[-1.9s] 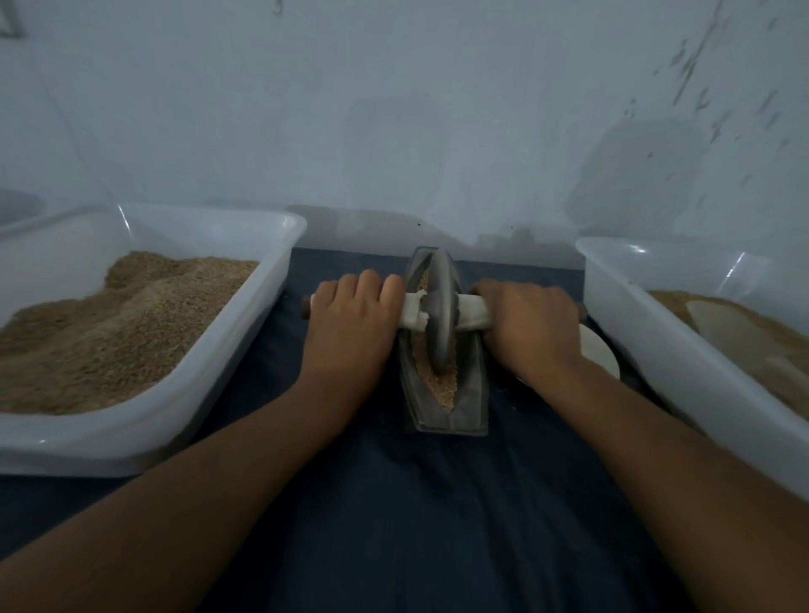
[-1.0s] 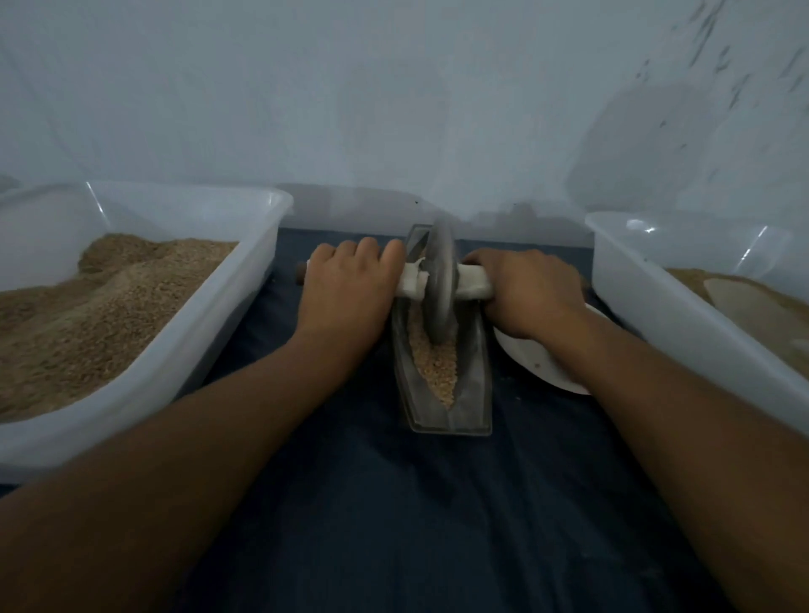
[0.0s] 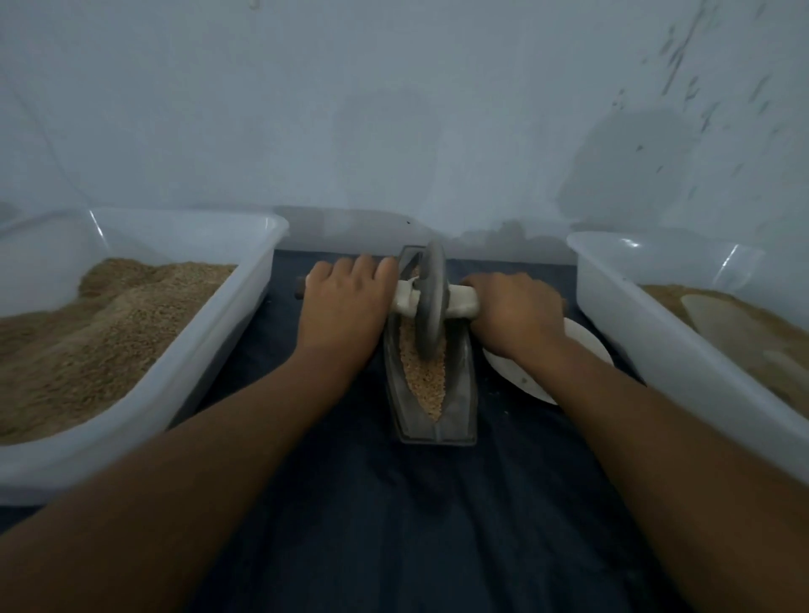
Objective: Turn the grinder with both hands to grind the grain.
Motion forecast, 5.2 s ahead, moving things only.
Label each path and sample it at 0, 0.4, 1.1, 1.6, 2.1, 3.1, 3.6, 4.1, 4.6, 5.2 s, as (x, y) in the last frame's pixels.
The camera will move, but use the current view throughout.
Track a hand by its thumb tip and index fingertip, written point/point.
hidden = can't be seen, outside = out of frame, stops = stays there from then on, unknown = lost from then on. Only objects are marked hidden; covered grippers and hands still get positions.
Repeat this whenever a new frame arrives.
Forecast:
metal grinding wheel with white-wrapped axle handle: (431, 300) (434, 317) (431, 288) (430, 276) (432, 300) (434, 289) (437, 278) (432, 305) (436, 316) (431, 285)
left hand: (369, 300)/(377, 284) (359, 319)/(371, 308) (378, 290)/(378, 274) (374, 268)/(378, 260) (368, 305)/(375, 289) (373, 284)/(377, 276) (376, 270)/(382, 264) (364, 314)/(370, 302) (367, 319)/(372, 313) (368, 284)/(372, 277)
right hand: (472, 311)/(465, 300) (475, 322)/(468, 304) (462, 308)/(457, 281) (462, 297)/(451, 271) (472, 314)/(461, 299) (471, 307)/(460, 287) (465, 305)/(458, 284) (470, 317)/(467, 300) (478, 326)/(471, 306) (469, 303)/(461, 283)

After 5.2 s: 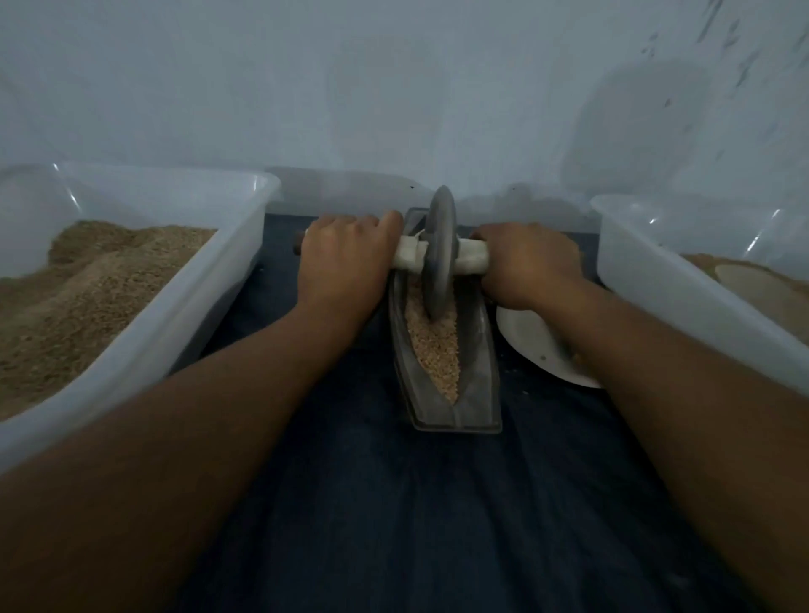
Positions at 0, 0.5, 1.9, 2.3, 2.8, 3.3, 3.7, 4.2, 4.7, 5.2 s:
metal grinding wheel with white-wrapped axle handle: (440, 253) (444, 244) (443, 266) (440, 249) (441, 238) (442, 263) (443, 283) (443, 284) (437, 259) (441, 258)
left hand: (370, 250)/(375, 243) (374, 240)/(378, 234) (371, 257)/(378, 255) (370, 243)/(374, 240) (365, 246)/(373, 238) (367, 263)/(376, 258) (372, 286)/(377, 270) (366, 278)/(375, 270) (378, 260)/(377, 249) (381, 256)/(384, 244)
right hand: (481, 273)/(473, 251) (477, 273)/(472, 253) (480, 283)/(477, 260) (475, 275)/(468, 246) (473, 262)/(465, 245) (485, 275)/(483, 272) (493, 290)/(485, 281) (492, 295)/(489, 277) (480, 281)/(474, 263) (485, 278)/(481, 262)

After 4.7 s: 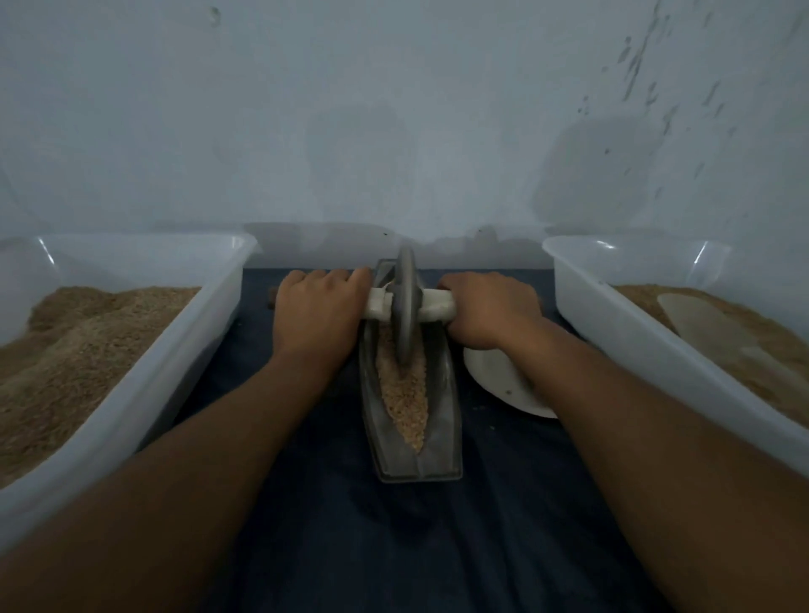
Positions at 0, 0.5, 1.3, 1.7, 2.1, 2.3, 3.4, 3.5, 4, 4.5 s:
metal grinding wheel with white-wrapped axle handle: (406, 305) (410, 303) (412, 330) (410, 320) (411, 300) (408, 296) (414, 330) (413, 332) (411, 322) (412, 307)
left hand: (351, 309)/(348, 299) (353, 306)/(355, 294) (356, 352)/(361, 309) (352, 329)/(354, 310) (350, 302)/(355, 288) (352, 296)/(355, 284) (344, 332)/(347, 326) (345, 336)/(348, 327) (346, 318)/(348, 316) (347, 303)/(351, 297)
right hand: (447, 322)/(441, 306) (451, 319)/(447, 304) (457, 336)/(452, 320) (451, 326)/(452, 314) (449, 321)/(448, 308) (447, 315)/(444, 300) (457, 333)/(456, 323) (460, 335)/(456, 325) (457, 323)/(455, 315) (453, 315)/(457, 313)

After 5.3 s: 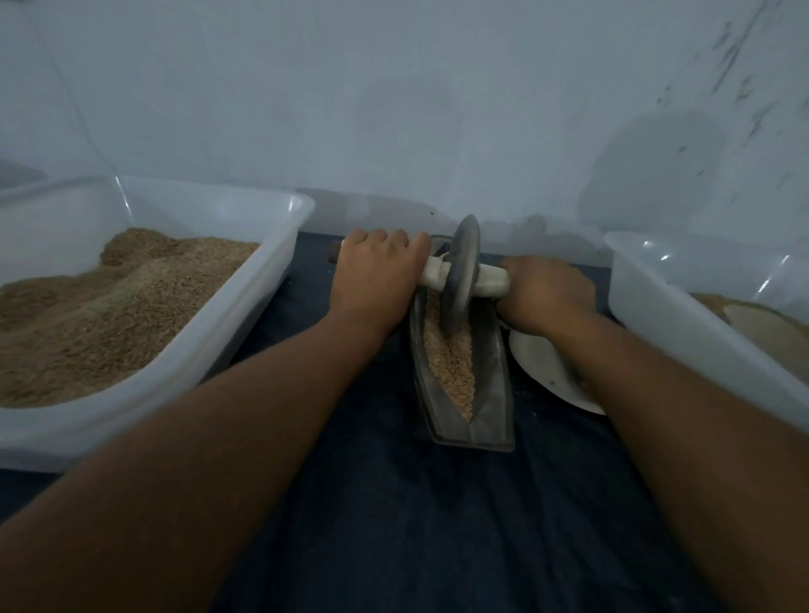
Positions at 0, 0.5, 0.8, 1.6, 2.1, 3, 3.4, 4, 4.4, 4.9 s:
metal grinding wheel with white-wrapped axle handle: (461, 276) (459, 290) (460, 299) (459, 308) (461, 295) (459, 301) (459, 290) (461, 272) (460, 277) (458, 297)
left hand: (402, 264)/(410, 256) (398, 281)/(402, 273) (395, 290)/(401, 283) (395, 309)/(401, 293) (380, 288)/(395, 273) (407, 296)/(407, 281) (402, 288)/(406, 270) (401, 270)/(412, 244) (401, 271)/(409, 248) (392, 299)/(403, 282)
right hand: (497, 299)/(500, 289) (502, 307)/(510, 302) (507, 311)/(506, 302) (506, 316)/(505, 299) (513, 314)/(501, 284) (501, 310)/(504, 301) (499, 306)/(504, 300) (492, 299)/(494, 282) (500, 294)/(506, 291) (511, 312)/(514, 311)

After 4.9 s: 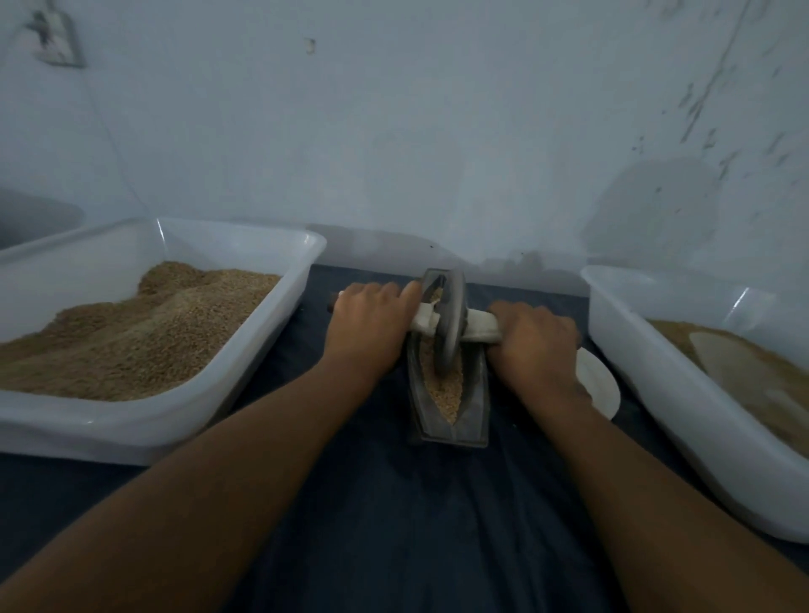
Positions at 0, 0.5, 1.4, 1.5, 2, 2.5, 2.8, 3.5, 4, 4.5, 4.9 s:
metal grinding wheel with white-wrapped axle handle: (450, 322) (452, 337) (452, 300) (450, 296) (454, 306) (449, 331) (454, 339) (451, 307) (454, 315) (458, 341) (452, 328)
left hand: (392, 324)/(401, 309) (392, 338)/(399, 325) (394, 297)/(403, 280) (391, 295)/(401, 279) (395, 293)/(405, 282) (389, 334)/(395, 316) (391, 346)/(396, 330) (392, 299)/(396, 287) (391, 307)/(398, 298) (386, 327)/(396, 319) (396, 319)/(400, 311)
right hand: (496, 336)/(499, 335) (502, 355)/(506, 340) (480, 325)/(491, 314) (482, 320)/(495, 310) (485, 329)/(492, 319) (491, 354)/(501, 337) (503, 365)/(509, 339) (483, 330)/(490, 319) (485, 335)/(499, 325) (494, 357)/(509, 342) (484, 344)/(503, 335)

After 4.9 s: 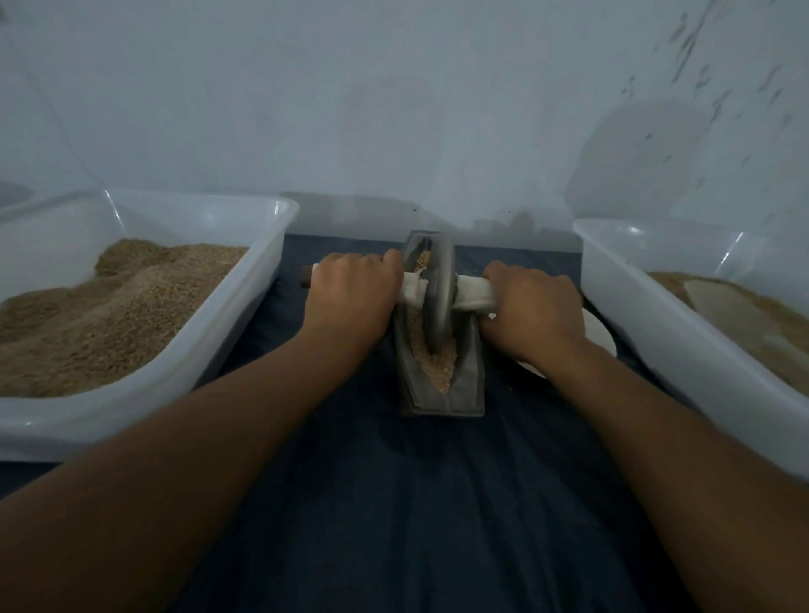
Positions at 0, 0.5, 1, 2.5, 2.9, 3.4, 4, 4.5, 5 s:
metal grinding wheel with white-wrapped axle handle: (440, 292) (435, 270) (440, 293) (435, 271) (441, 299) (442, 301) (436, 267) (439, 288) (443, 303)
left hand: (380, 287)/(382, 277) (381, 263)/(380, 252) (375, 300)/(377, 285) (375, 270)/(381, 254) (378, 297)/(387, 260) (375, 306)/(386, 276) (379, 260)/(382, 245) (377, 281)/(383, 270) (372, 296)/(382, 285)
right hand: (474, 307)/(494, 296) (474, 295)/(483, 284) (478, 309)/(491, 294) (472, 289)/(488, 283) (487, 311)/(497, 307) (486, 313)/(495, 305) (478, 308)/(487, 295) (481, 299)/(491, 291) (498, 316)/(506, 305)

